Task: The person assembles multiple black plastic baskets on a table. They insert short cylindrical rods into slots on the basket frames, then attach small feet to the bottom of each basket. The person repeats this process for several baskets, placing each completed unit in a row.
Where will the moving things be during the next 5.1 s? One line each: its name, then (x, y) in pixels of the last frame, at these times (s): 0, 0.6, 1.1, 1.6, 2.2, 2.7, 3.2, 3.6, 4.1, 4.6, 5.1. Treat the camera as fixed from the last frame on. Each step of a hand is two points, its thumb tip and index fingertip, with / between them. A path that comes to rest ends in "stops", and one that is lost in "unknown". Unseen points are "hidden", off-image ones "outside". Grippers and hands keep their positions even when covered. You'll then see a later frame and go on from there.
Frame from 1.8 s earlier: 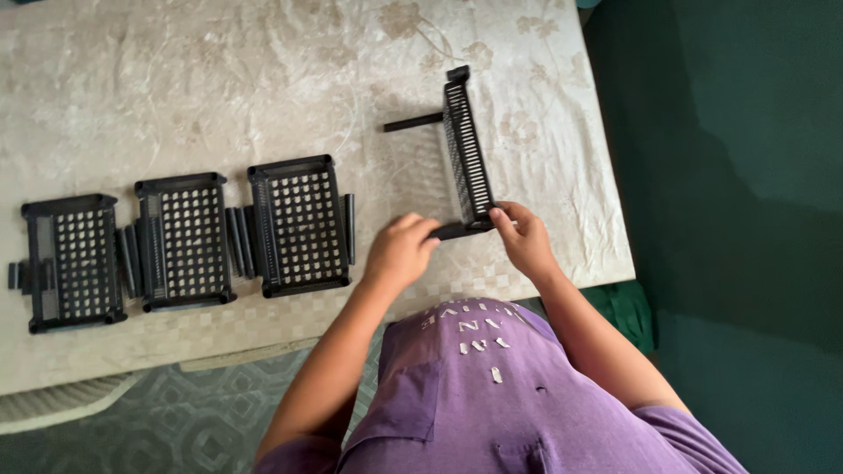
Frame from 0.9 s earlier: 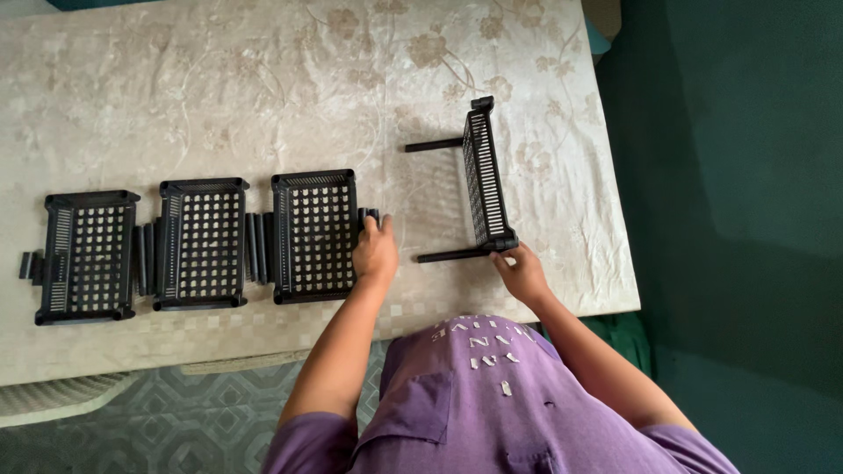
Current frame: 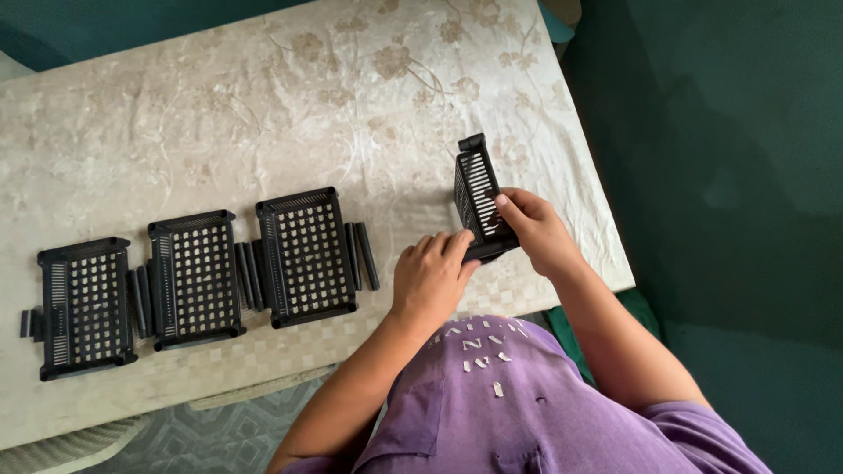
black plastic basket: (479, 195) (476, 192) (474, 191) (488, 188) (481, 189) (473, 183) (446, 191) (435, 192) (443, 184) (461, 186) (463, 184)
long black rod: (474, 253) (476, 251) (470, 249) (376, 240) (377, 261) stops
long black rod: (429, 141) (429, 141) (429, 141) (429, 141) (453, 255) (463, 259) (406, 264) (415, 263) (425, 262) (434, 261) (443, 257)
left hand: (477, 263)/(468, 238) (483, 268)/(471, 232) (475, 260)/(470, 242) (386, 224)/(368, 217) (429, 262)/(419, 244) (452, 277)/(450, 261) (461, 273)/(455, 252) (456, 270)/(454, 256) (461, 260)/(457, 252) (468, 260)/(467, 245) (467, 262)/(464, 247)
right hand: (501, 198)/(488, 198) (501, 219)/(498, 240) (501, 217)/(503, 244) (521, 214)/(500, 227) (494, 256)/(500, 245) (484, 217)/(485, 225) (487, 238)/(477, 230) (460, 261)/(458, 248) (477, 243)/(475, 240) (493, 245)/(488, 247) (494, 242)/(493, 248)

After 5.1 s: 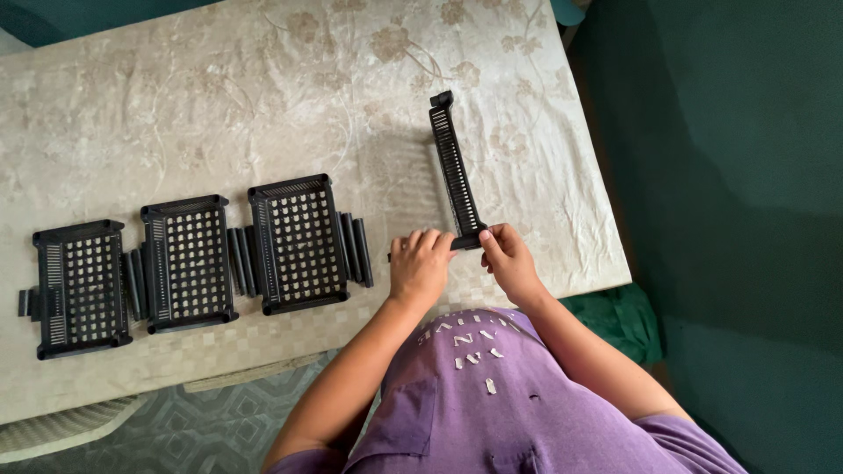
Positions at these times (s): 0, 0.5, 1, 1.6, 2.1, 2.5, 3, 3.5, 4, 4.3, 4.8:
black plastic basket: (454, 171) (455, 170) (467, 163) (445, 167) (463, 177) (432, 193) (433, 178) (427, 179) (456, 182) (502, 156) (478, 157)
long black rod: (421, 250) (417, 235) (369, 214) (360, 254) stops
small black cap: hidden hidden hidden hidden hidden hidden hidden hidden (444, 245) (423, 260) hidden
left hand: (454, 252)/(451, 236) (421, 244)/(417, 234) (392, 228)/(378, 203) (441, 223)/(436, 208) (432, 231)/(439, 230) (417, 245)/(421, 241) (450, 246)/(452, 231) (440, 251)/(446, 242) (453, 250)/(452, 236) (430, 261)/(429, 247) (450, 247)/(446, 243)
right hand: (483, 233)/(481, 239) (485, 231)/(484, 236) (493, 231)/(494, 234) (437, 268)/(438, 246) (510, 235)/(521, 198) (464, 243)/(482, 201) (447, 256)/(456, 208) (447, 263)/(449, 217) (477, 251)/(494, 211) (525, 230)/(550, 200) (512, 229)/(532, 197)

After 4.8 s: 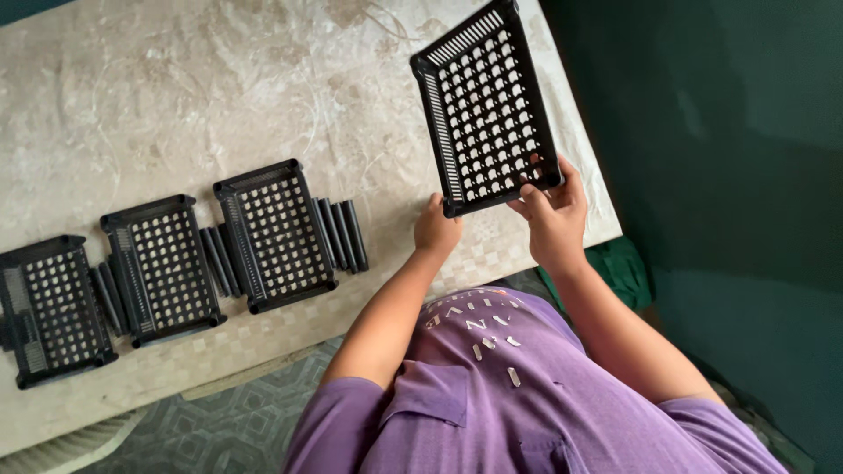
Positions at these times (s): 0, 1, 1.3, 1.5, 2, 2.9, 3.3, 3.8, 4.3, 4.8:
black plastic basket: (487, 112) (423, 147) (404, 166) (412, 160) (424, 160) (448, 108) (494, 128) (475, 136) (383, 191) (406, 236)
small black cap: hidden hidden hidden hidden hidden (426, 240) (482, 193) (481, 199) (479, 205) hidden
left hand: (457, 211)/(453, 208) (441, 217)/(427, 196) (439, 218)/(431, 201) (439, 225)/(430, 207) (438, 228)/(427, 222) (436, 242)/(433, 234) (486, 190)/(478, 184) (430, 184)/(433, 187) (359, 232)/(335, 179) (430, 265)/(378, 213)
right hand: (526, 189)/(547, 153) (450, 230)/(454, 170) (446, 221)/(441, 187) (455, 219)/(443, 192) (456, 218)/(441, 200) (504, 160)/(505, 138) (563, 184)/(581, 179) (548, 190)/(568, 185) (490, 202)/(494, 173) (420, 188)/(414, 179)

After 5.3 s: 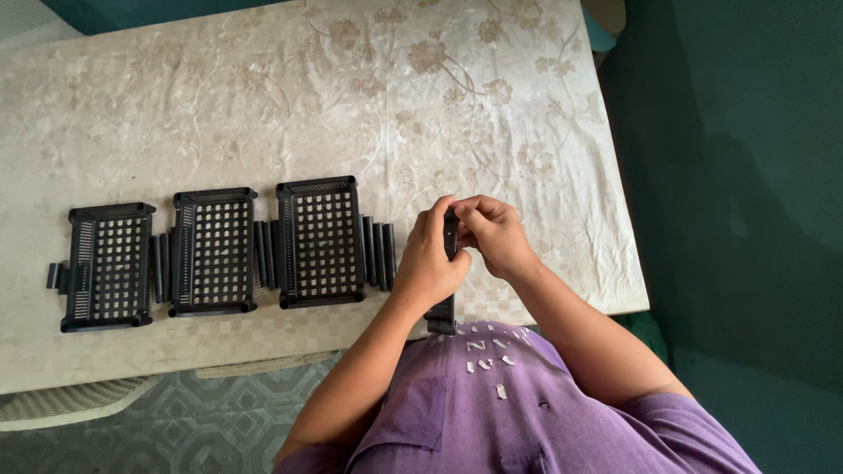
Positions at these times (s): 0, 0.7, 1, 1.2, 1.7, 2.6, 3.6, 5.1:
black plastic basket: (445, 270) (444, 271) (437, 270) (435, 272) (352, 203) (442, 219) (450, 222) (454, 208)
small black cap: hidden (457, 211) (467, 211) (475, 206) (462, 234) hidden (545, 251) (545, 251)
left hand: (461, 250)/(448, 194) (464, 248)/(449, 196) (455, 242)/(439, 196) (445, 246)/(427, 197) (315, 239)/(282, 213) (401, 249)/(385, 226) (464, 238)/(429, 193) (466, 268)/(462, 246)
right hand: (462, 207)/(454, 211) (466, 211)/(461, 212) (474, 211)/(471, 207) (480, 214)/(474, 199) (461, 237)/(464, 227) (526, 246)/(521, 230) (465, 282)/(466, 270) (478, 265)/(474, 252)

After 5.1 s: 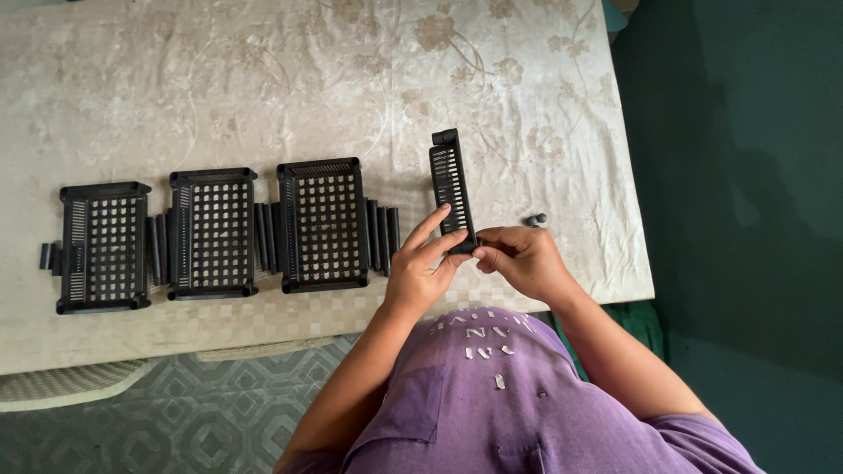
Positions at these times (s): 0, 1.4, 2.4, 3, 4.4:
black plastic basket: (452, 192) (478, 196) (486, 229) (605, 188) (605, 188)
small black cap: (478, 242) (565, 243) stops
left hand: (466, 254)/(462, 231) (456, 266)/(450, 240) (442, 300)/(431, 275) (470, 319)/(464, 304) (300, 309)/(299, 293)
right hand: (479, 250)/(475, 237) (500, 241)/(496, 234) (523, 246)/(544, 224) (498, 282)/(493, 255) (349, 290)/(338, 274)

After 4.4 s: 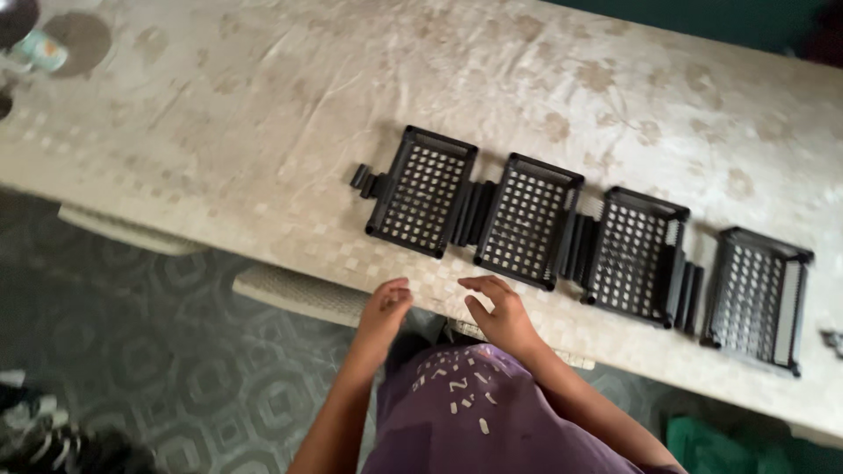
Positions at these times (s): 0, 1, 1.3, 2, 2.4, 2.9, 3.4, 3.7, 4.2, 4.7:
black plastic basket: (421, 192) (472, 189) (474, 186) (466, 181) (474, 173) (477, 183) (474, 188) (446, 177) (434, 163) (471, 157)
short black cylindrical foot: (360, 175) (360, 175) (360, 175) (360, 175) (360, 175) (360, 175) (360, 175) (360, 175) (346, 136) (440, 177)
left hand: (410, 298)/(409, 281) (434, 255)/(423, 244) (438, 269)/(428, 255) (391, 227)/(387, 211) (390, 232)/(390, 221) (394, 231)/(395, 225) (393, 229)/(393, 229) (368, 199)/(366, 182) (373, 172)/(371, 165) (428, 234)/(433, 215)
right hand: (469, 298)/(462, 280) (447, 279)/(447, 260) (451, 241)/(453, 231) (488, 246)/(483, 235) (462, 231)/(464, 222) (455, 240)/(459, 229) (456, 243)/(453, 239) (448, 235)/(446, 234) (449, 224)/(451, 218) (477, 203)/(474, 192)

